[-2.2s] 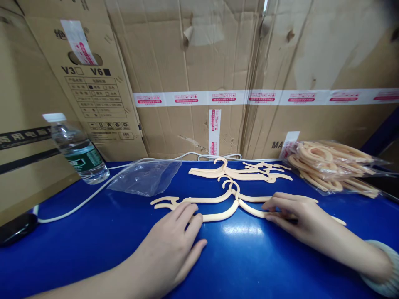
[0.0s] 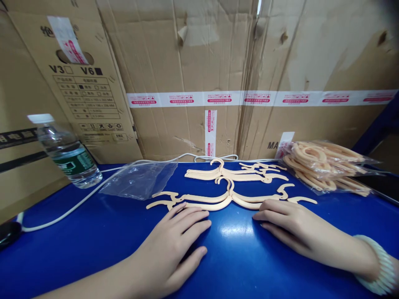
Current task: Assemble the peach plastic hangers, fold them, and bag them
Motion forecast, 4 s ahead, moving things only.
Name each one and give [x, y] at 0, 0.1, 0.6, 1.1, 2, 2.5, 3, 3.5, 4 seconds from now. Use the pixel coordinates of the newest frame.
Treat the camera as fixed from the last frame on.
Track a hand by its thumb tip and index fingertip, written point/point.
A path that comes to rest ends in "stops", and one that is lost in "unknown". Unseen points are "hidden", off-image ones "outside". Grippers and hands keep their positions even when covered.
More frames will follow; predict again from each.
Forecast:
small peach hanger end piece: hidden hidden hidden hidden hidden hidden [281, 154] [195, 215] [180, 204]
left hand: [200, 246]/[215, 226] [200, 248]/[216, 229] [200, 253]/[220, 236] [200, 254]/[220, 236] [201, 256]/[221, 238] [201, 256]/[220, 241] [201, 258]/[220, 243] [213, 233]/[212, 226] [199, 208]/[193, 219]
right hand: [267, 224]/[254, 225] [267, 224]/[254, 224] [267, 224]/[253, 224] [267, 224]/[253, 223] [269, 203]/[259, 203] unknown

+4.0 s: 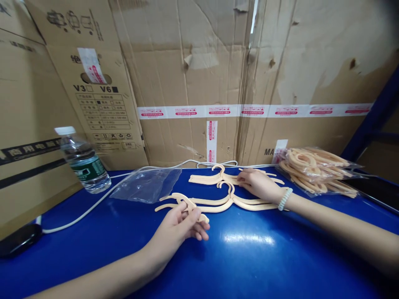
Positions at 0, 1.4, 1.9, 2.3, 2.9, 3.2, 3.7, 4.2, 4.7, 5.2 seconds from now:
peach plastic hanger: [223, 178] [248, 200] [247, 206] [243, 201] [231, 203] [230, 207] [233, 203] stops
small peach hanger end piece: [189, 203] [178, 200] [174, 203] [168, 203] [171, 219] [165, 224] [174, 208] stops
left hand: [206, 206]/[200, 217] [196, 204]/[190, 209] [199, 210]/[188, 211] [196, 206]/[185, 210] [221, 284]/[241, 289] [215, 273]/[226, 246] [216, 278]/[230, 236] [212, 264]/[229, 238] [209, 258]/[228, 244] [204, 252]/[225, 243]
right hand: [240, 182]/[239, 184] [268, 207]/[260, 203] [268, 211]/[261, 210] [267, 215]/[256, 208] [258, 216]/[250, 213] [259, 217]/[252, 217] [263, 207]/[258, 212] [259, 219]/[251, 224] [260, 225]/[252, 230] [259, 226]/[250, 229]

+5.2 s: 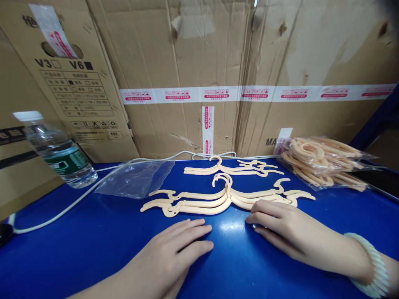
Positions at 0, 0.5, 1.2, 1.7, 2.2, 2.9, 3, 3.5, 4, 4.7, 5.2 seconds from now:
peach plastic hanger: [219, 169] [219, 169] [219, 169] [219, 169] [219, 169] [219, 169] [219, 169] [219, 169] [219, 162] [251, 186] [252, 197]
small peach hanger end piece: hidden hidden hidden hidden [256, 161] [235, 158] [222, 173] [192, 205] [177, 196] [161, 190] [164, 190]
left hand: [193, 260]/[218, 248] [191, 257]/[214, 247] [190, 255]/[215, 246] [189, 259]/[218, 251] [188, 260]/[219, 253] [194, 252]/[212, 240] [198, 244]/[209, 230] [197, 227]/[191, 239] [186, 207]/[183, 221] [177, 201]/[175, 205] [178, 201]/[174, 209]
right hand: [259, 226]/[247, 228] [258, 227]/[247, 229] [258, 228]/[248, 230] [272, 172]/[266, 171] [251, 162]/[251, 159] [237, 162]/[236, 167] [222, 185]/[225, 189] [221, 179]/[221, 180] [238, 169]/[241, 172] [269, 201]/[263, 195] [270, 204]/[262, 199]

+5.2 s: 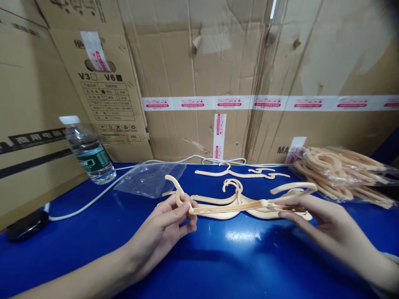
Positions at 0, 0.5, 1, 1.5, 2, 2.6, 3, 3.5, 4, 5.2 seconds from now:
peach plastic hanger: [264, 203] [258, 213] [257, 183] [236, 216] [242, 206] stops
small peach hanger end piece: [179, 190] [176, 194] [169, 199] [161, 227] [177, 206] [178, 202] stops
left hand: [195, 201]/[190, 208] [198, 207]/[186, 212] [197, 206]/[189, 208] [224, 293]/[240, 270] [213, 280]/[228, 240] [214, 273]/[228, 241] [210, 271]/[223, 240] [212, 269]/[224, 241] [209, 269]/[222, 243] [210, 269]/[222, 249]
right hand: [283, 212]/[275, 206] [282, 223]/[275, 217] [282, 217]/[274, 206] [271, 232]/[269, 238] [276, 213]/[275, 216] [277, 224]/[276, 230] [279, 224]/[283, 233] [277, 225]/[283, 234] [275, 222]/[281, 233] [269, 172]/[263, 173]

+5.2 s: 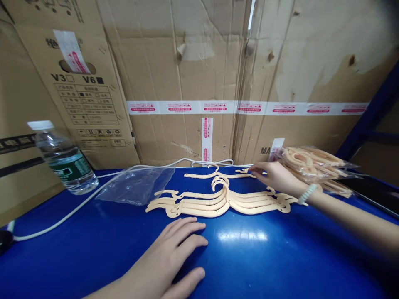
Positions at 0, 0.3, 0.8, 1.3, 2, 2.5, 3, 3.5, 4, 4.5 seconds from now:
peach plastic hanger: [217, 173] [217, 173] [217, 173] [217, 173] [225, 169] [225, 199] [232, 192] [240, 184] [240, 199] [240, 205]
small peach hanger end piece: [246, 170] [241, 169] [209, 196] [182, 220] [166, 208] [163, 204] [163, 204] [143, 195] [157, 198] [161, 199]
left hand: [199, 271]/[211, 250] [199, 270]/[211, 250] [206, 251]/[213, 234] [195, 219]/[190, 229] [188, 217]/[182, 221] [183, 210]/[178, 212] [187, 210]/[181, 214] [171, 195]/[167, 199] [179, 204]/[174, 211] [179, 208]/[175, 214]
right hand: [253, 172]/[249, 173] [233, 170]/[232, 168] [220, 201]/[221, 203] [229, 178]/[223, 179] [249, 190]/[250, 189] [267, 213]/[248, 215] unknown

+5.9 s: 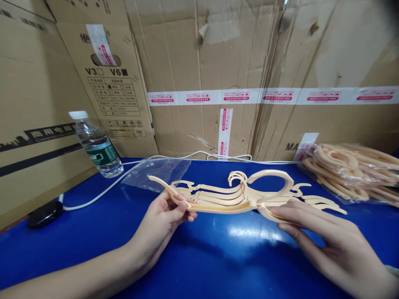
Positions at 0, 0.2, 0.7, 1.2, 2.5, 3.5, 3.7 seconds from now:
peach plastic hanger: [241, 185] [241, 185] [241, 185] [237, 170] [234, 166] stops
peach plastic hanger: [243, 190] [243, 190] [243, 190] [239, 174] [236, 168] stops
peach plastic hanger: [246, 195] [246, 195] [246, 195] [239, 177] [236, 172] stops
peach plastic hanger: [247, 200] [247, 200] [247, 200] [240, 180] [236, 175] stops
peach plastic hanger: [257, 203] [257, 185] [244, 204] [238, 183] [235, 178] stops
small peach hanger end piece: [171, 191] [170, 193] [183, 202] [181, 195] [184, 179] stops
left hand: [198, 200]/[183, 202] [198, 199]/[187, 200] [224, 290]/[234, 263] [226, 242]/[226, 202] [209, 216]/[212, 197] [208, 215]/[213, 200] [208, 216]/[213, 200]
right hand: [288, 225]/[271, 213] [285, 215]/[272, 198] [268, 224]/[255, 202] [252, 193]/[246, 176] [280, 197]/[266, 193] [282, 200]/[265, 191] [282, 199]/[265, 190]

